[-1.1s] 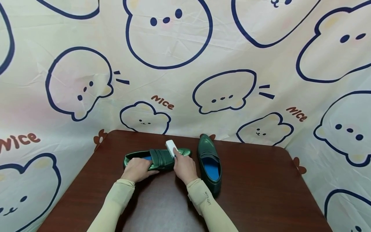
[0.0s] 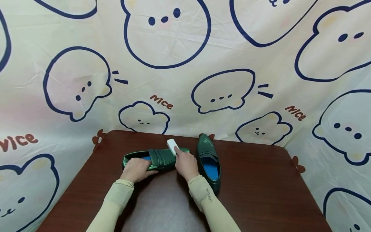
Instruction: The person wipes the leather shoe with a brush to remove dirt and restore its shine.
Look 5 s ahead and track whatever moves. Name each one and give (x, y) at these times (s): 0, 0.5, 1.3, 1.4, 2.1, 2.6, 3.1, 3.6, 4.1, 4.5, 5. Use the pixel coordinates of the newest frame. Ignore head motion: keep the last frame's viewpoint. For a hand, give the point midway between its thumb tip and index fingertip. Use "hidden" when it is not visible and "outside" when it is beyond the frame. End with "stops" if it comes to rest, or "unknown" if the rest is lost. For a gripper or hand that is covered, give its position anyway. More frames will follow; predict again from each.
green leather loafer: (155, 159) (156, 159) (155, 159) (156, 159) (156, 159) (155, 160) (156, 145) (155, 151) stops
white shoe brush: (173, 148) (185, 145) (182, 147) (185, 146) (185, 144) (184, 144) (180, 141) (167, 145) (135, 155) (132, 157) (150, 145)
left hand: (148, 172) (148, 172) (148, 172) (148, 172) (146, 162) (124, 159) (125, 148) (128, 161) (127, 162) (126, 161) (128, 163)
right hand: (171, 152) (183, 151) (179, 152) (182, 152) (183, 149) (181, 149) (178, 146) (166, 150) (136, 161) (132, 165) (149, 154)

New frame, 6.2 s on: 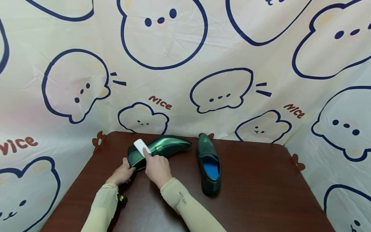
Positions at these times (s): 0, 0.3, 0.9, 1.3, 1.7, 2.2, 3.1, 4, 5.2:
white shoe brush: (143, 148) (132, 156) (150, 144) (150, 143) (152, 143) (159, 140) (157, 139) (168, 137) (171, 136)
left hand: (127, 163) (126, 162) (127, 163) (128, 163) (127, 163) (128, 163) (128, 163) (129, 162) (147, 153)
right hand: (143, 155) (133, 162) (150, 151) (149, 150) (152, 150) (157, 146) (157, 146) (166, 143) (169, 141)

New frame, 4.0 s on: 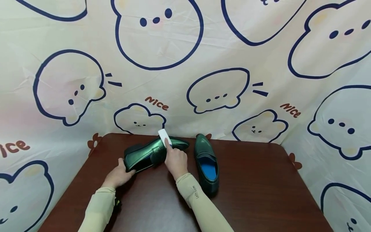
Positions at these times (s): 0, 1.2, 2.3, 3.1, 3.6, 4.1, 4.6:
white shoe brush: (165, 139) (168, 137) (178, 136) (171, 137) (169, 137) (168, 137) (183, 136)
left hand: (126, 164) (144, 154) (143, 155) (143, 155) (143, 155) (141, 153) (140, 153)
right hand: (163, 145) (166, 143) (173, 141) (168, 142) (168, 142) (166, 142) (179, 140)

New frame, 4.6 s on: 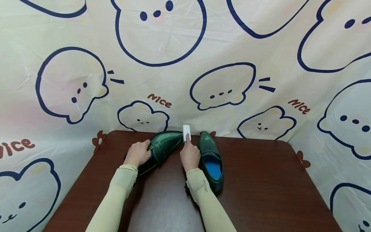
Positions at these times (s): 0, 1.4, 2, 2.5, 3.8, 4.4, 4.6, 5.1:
white shoe brush: (187, 134) (172, 135) (187, 135) (183, 135) (179, 137) (177, 138) (177, 138) (181, 135)
left hand: (143, 150) (144, 151) (143, 151) (144, 151) (143, 159) (140, 157) (139, 155) (139, 152)
right hand: (182, 138) (171, 140) (183, 139) (179, 139) (176, 141) (175, 143) (175, 143) (179, 140)

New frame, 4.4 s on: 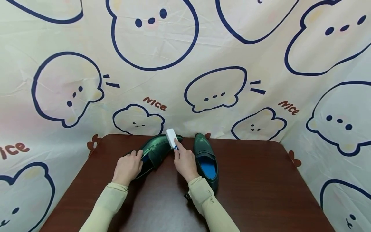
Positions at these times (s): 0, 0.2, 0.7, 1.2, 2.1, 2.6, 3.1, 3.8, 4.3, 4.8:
green leather loafer: (151, 156) (150, 154) (148, 156) (148, 158) (122, 155) (108, 158) stops
white shoe brush: (172, 139) (172, 139) (176, 136) (189, 131) (241, 143) (250, 151) (251, 156) stops
left hand: (136, 159) (135, 158) (134, 154) (128, 159) (102, 160) (90, 163) (84, 165) (85, 163) (114, 152) (205, 177)
right hand: (171, 144) (170, 144) (174, 141) (188, 136) (240, 146) (249, 154) (251, 159) stops

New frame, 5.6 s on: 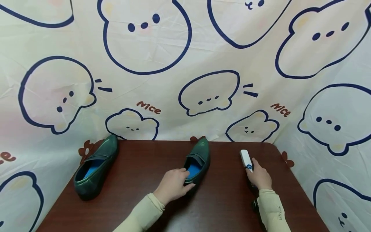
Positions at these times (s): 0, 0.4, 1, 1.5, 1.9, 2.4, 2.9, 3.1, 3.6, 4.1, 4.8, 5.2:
green leather loafer: (197, 164) (190, 165) (190, 164) (186, 163) (187, 162) (187, 163) (186, 165) (185, 164) (183, 161) (180, 161) (182, 158) (182, 158)
white shoe brush: (246, 160) (246, 160) (246, 160) (246, 160) (246, 160) (246, 160) (247, 158) (246, 153) (233, 147) (208, 148) (167, 160) (162, 162)
left hand: (188, 184) (174, 176) (172, 175) (163, 168) (162, 165) (161, 164) (159, 163) (159, 162) (160, 165) stops
right hand: (247, 164) (246, 165) (246, 165) (246, 166) (246, 165) (246, 165) (248, 163) (246, 159) (232, 151) (207, 153) (171, 168) (167, 170)

